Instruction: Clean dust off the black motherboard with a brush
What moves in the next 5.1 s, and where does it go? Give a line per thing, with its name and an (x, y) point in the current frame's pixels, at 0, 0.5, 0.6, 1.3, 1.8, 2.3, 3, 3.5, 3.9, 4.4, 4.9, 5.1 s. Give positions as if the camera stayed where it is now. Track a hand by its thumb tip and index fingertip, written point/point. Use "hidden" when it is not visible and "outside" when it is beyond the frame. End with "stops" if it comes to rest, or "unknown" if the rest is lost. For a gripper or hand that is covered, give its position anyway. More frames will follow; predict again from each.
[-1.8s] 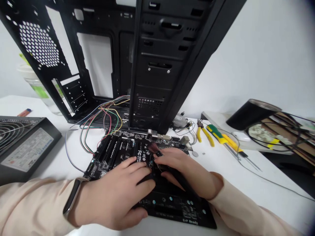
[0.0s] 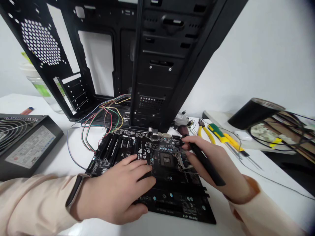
black-handled dusting brush: (202, 157) (212, 171) (217, 169) (186, 177) (191, 177) (187, 177) (200, 182) (213, 180) (218, 181) (213, 188) (215, 189) (223, 185)
right hand: (188, 149)/(182, 143) (186, 154)/(178, 148) (184, 157)/(178, 153) (174, 167)/(166, 164) (174, 167)/(167, 164) (172, 175)/(163, 172) (180, 176)/(176, 181) (187, 174)/(187, 184) (192, 173)/(196, 185) (188, 181)/(188, 189) (192, 181)/(206, 197) (193, 178)/(202, 189)

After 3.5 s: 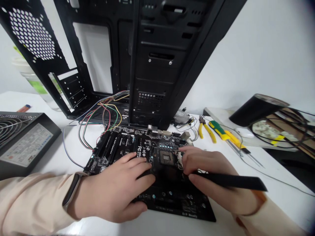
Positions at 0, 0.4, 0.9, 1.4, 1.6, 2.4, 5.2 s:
black-handled dusting brush: (214, 179) (219, 180) (214, 187) (216, 188) (225, 184) (217, 187) (227, 198)
right hand: (188, 172)/(187, 183) (192, 171)/(196, 184) (188, 179)/(188, 188) (192, 180)/(207, 196) (193, 176)/(202, 188) (193, 179)/(202, 190) (197, 193)/(207, 211)

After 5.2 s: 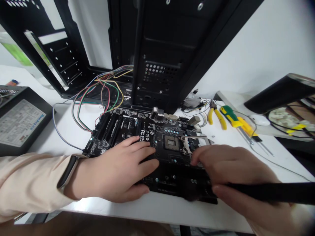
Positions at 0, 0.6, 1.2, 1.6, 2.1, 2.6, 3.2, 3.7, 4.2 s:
black-handled dusting brush: (251, 191) (235, 173) (223, 160) (189, 140) (185, 166) (194, 169) (188, 159) (188, 159) (180, 146)
left hand: (149, 187)/(157, 165) (149, 186)/(157, 164) (151, 199)/(156, 183) (141, 223)/(155, 214) (142, 218)/(152, 205) (153, 218)/(155, 199) (151, 217)/(154, 201) (152, 219)/(152, 206) (149, 219)/(147, 211)

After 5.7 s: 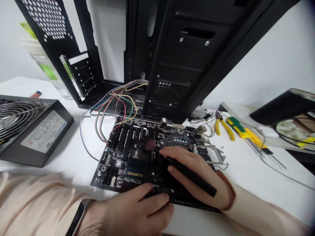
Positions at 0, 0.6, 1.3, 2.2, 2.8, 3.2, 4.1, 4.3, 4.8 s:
black-handled dusting brush: (181, 168) (180, 176) (186, 180) (183, 173) (184, 171) (179, 177) (185, 184) (186, 174) (186, 177)
right hand: (171, 168)/(158, 158) (167, 171)/(156, 161) (169, 171)/(159, 162) (170, 164)/(160, 155) (171, 160)/(163, 154) (170, 164)/(160, 160) (172, 170)/(163, 169) (173, 166)/(164, 164) (173, 172)/(164, 173)

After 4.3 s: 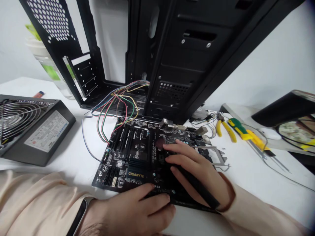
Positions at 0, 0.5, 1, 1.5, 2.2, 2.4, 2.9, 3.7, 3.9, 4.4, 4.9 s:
black-handled dusting brush: (187, 174) (187, 178) (192, 187) (195, 175) (187, 180) (184, 172) (184, 175) (190, 185) (196, 185) (189, 177) (188, 182)
right hand: (174, 167)/(165, 165) (174, 173)/(165, 173) (175, 179)/(167, 180) (178, 167)/(169, 168) (174, 166)/(164, 166) (173, 164)/(162, 164) (172, 169)/(161, 169) (175, 174)/(164, 174) (177, 172)/(166, 172) (175, 169)/(165, 169) (174, 173)/(164, 172)

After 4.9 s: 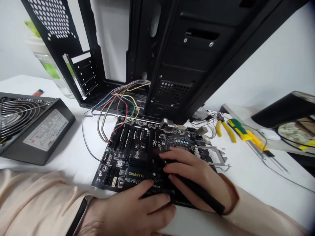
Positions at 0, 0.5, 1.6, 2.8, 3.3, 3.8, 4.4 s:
black-handled dusting brush: (188, 182) (190, 186) (201, 157) (202, 155) (192, 154) (196, 158) (195, 158)
left hand: (162, 235)/(160, 229) outside/(170, 223) outside/(167, 226) outside/(166, 229) stops
right hand: (175, 173)/(165, 173) (174, 178)/(163, 174) (184, 148)/(179, 144) (185, 147)/(179, 145) (184, 150)/(177, 147) (184, 150)/(177, 148) (185, 152)/(177, 149)

